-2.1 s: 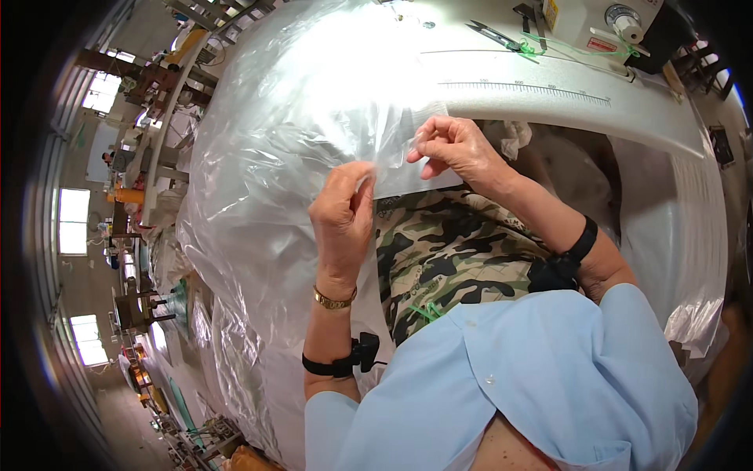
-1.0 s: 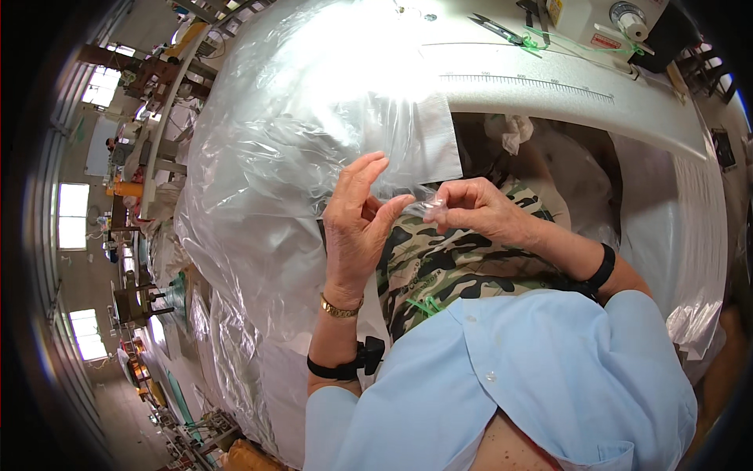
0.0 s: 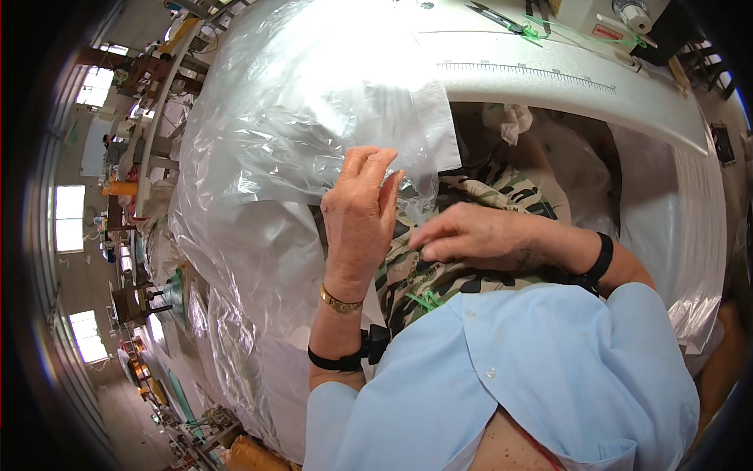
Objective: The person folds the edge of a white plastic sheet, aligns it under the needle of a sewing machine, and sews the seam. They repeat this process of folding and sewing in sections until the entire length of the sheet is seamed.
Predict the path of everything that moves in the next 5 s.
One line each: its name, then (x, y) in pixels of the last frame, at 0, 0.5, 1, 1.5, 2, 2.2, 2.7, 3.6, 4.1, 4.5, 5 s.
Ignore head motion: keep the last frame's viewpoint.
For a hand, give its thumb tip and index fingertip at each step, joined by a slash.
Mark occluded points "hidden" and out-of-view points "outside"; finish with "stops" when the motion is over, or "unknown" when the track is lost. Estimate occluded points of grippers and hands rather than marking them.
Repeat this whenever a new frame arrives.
translucent white plastic sheet: (296, 141) (291, 145) (284, 149) (295, 135) (305, 124) (304, 122) (309, 126) (307, 116) (309, 123) stops
left hand: (396, 174)/(393, 153) (395, 184)/(390, 165) (416, 174)/(413, 157) (395, 171)/(393, 164) (415, 165)/(417, 158) (420, 168)/(420, 160) (426, 178)/(429, 168) (428, 177)/(424, 170) (427, 189)/(432, 174) (430, 183)/(425, 168) (426, 188)/(428, 176)
right hand: (429, 253)/(425, 252) (439, 163)/(440, 162) (427, 173)/(419, 170) (425, 158)/(421, 150) (447, 140)/(458, 137) (445, 148)/(451, 143) (437, 149)/(421, 159) (433, 146)/(422, 168) stops

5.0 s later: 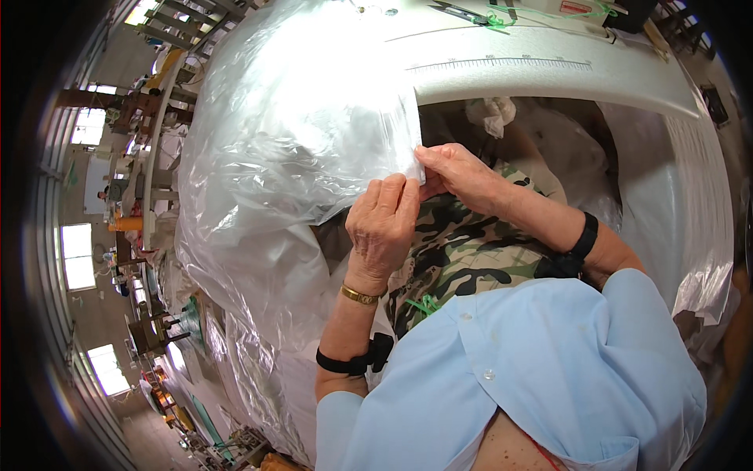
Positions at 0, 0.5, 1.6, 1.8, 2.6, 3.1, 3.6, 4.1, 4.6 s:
translucent white plastic sheet: (288, 151) (278, 154) (267, 177) (271, 184) (276, 204) (272, 187) (277, 162) (257, 144) (253, 145)
left hand: (411, 194)/(411, 182) (404, 199)/(386, 156) (410, 181)/(425, 180) (407, 167)/(416, 164) (407, 169)/(399, 155) (443, 232)/(446, 199) (411, 197)/(415, 188) (397, 178)/(400, 176) (380, 109)/(378, 109)
right hand: (414, 149)/(407, 179) (409, 161)/(409, 179) (406, 182)/(413, 203) (409, 185)/(419, 198) (429, 186)/(443, 183) (403, 160)/(413, 175) (397, 91)/(410, 83) (380, 56)/(383, 39) (381, 57)/(380, 37)

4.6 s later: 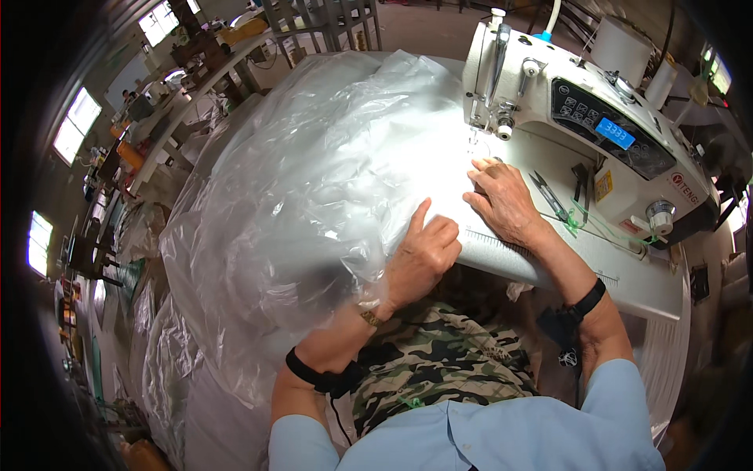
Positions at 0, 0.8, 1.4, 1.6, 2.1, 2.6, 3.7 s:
translucent white plastic sheet: (312, 206) (306, 189) (303, 189) (304, 192) (302, 193) (311, 173) (306, 169)
left hand: (449, 251)/(448, 251) (466, 173)/(461, 172) (465, 163)/(459, 160) (465, 162)/(456, 158) (464, 159)/(459, 155) (453, 171)/(454, 171) (451, 159)/(454, 158)
right hand: (467, 197)/(474, 175) (471, 182)/(476, 175) (474, 165)/(481, 169) (475, 165)/(483, 167) (476, 165)/(480, 163) (478, 176)/(476, 171) (478, 173)/(478, 170)

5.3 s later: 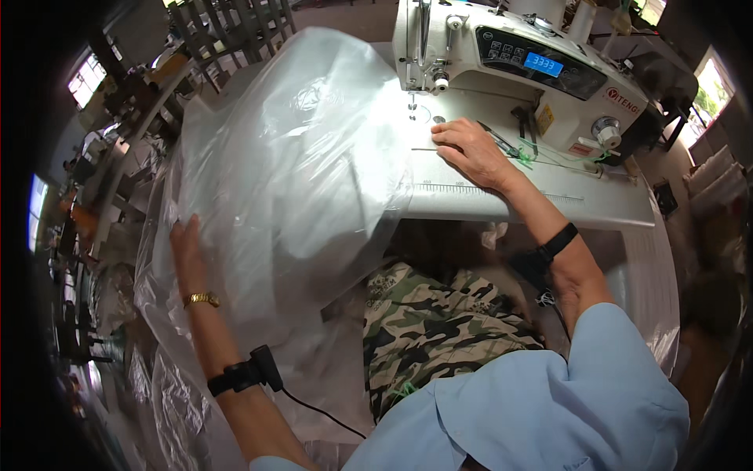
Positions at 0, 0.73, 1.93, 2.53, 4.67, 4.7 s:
translucent white plastic sheet: (288, 194) (248, 238) (283, 270) (285, 262) (281, 284) (280, 286)
left hand: (198, 219)/(195, 215) (138, 293)/(116, 276) (281, 213)/(272, 192) (381, 299)/(374, 294) (395, 346)/(398, 317) (396, 348)/(400, 317)
right hand: (441, 150)/(438, 142) (385, 300)/(367, 310) (374, 353)/(355, 341) (385, 352)/(389, 359) (418, 163)/(403, 155) (416, 162)/(403, 156)

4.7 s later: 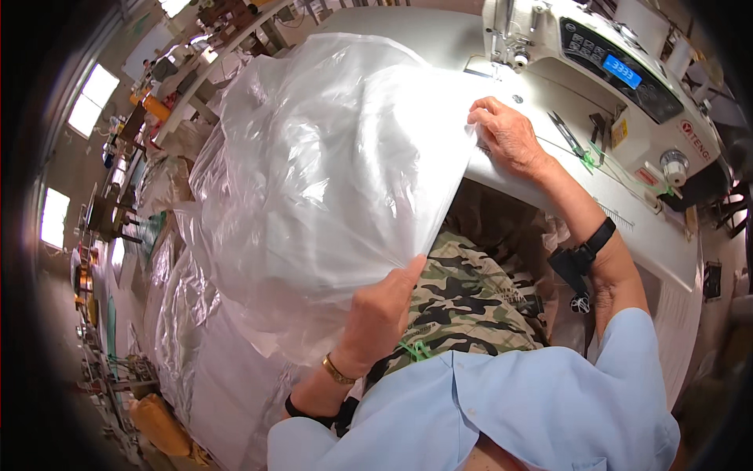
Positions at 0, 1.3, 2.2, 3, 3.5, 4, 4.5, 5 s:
translucent white plastic sheet: (324, 194) (357, 141) (348, 150) (333, 193) (343, 194) (346, 184) (360, 171) (364, 133)
left hand: (405, 288)/(419, 258) (453, 216)/(456, 207) (393, 131)/(391, 113) (407, 246)/(403, 242) (433, 270)/(430, 267) (418, 275)/(421, 269) (428, 287)/(433, 264) (438, 221)/(445, 207)
right hand: (485, 129)/(474, 119) (480, 122)/(480, 99) (490, 110)/(493, 107) (429, 292)/(418, 293) (422, 304)/(428, 303) (446, 245)/(454, 238) (472, 129)/(480, 110) (474, 130)/(484, 110)

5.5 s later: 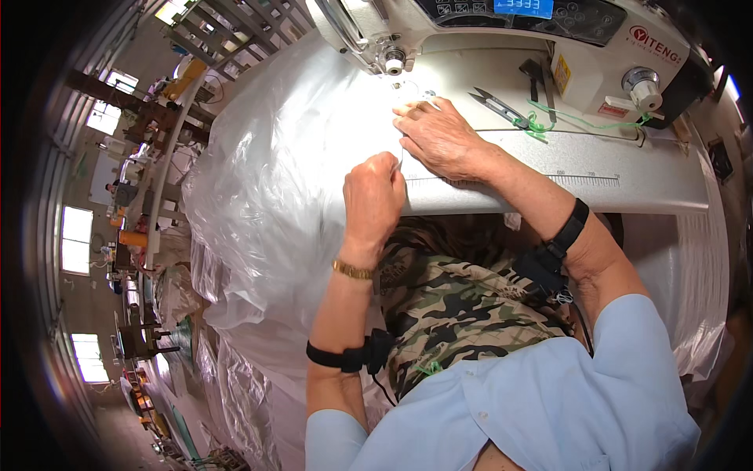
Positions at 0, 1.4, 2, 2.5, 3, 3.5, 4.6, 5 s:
translucent white plastic sheet: (288, 194) (278, 233) (275, 245) (275, 236) (309, 245) (297, 269) (300, 288) (288, 268)
left hand: (392, 169)/(391, 164) (315, 170)/(312, 155) (317, 170)/(314, 155) (316, 170)/(313, 155) (314, 170)/(310, 156) (393, 311)/(365, 285) (402, 324)/(401, 321) (376, 343)/(370, 316)
right hand: (403, 142)/(403, 126) (367, 274)/(371, 276) (377, 299)/(362, 295) (356, 271)/(365, 276) (430, 328)/(416, 327) (415, 340)/(409, 338) (413, 359)/(418, 352) (361, 320)/(355, 309)

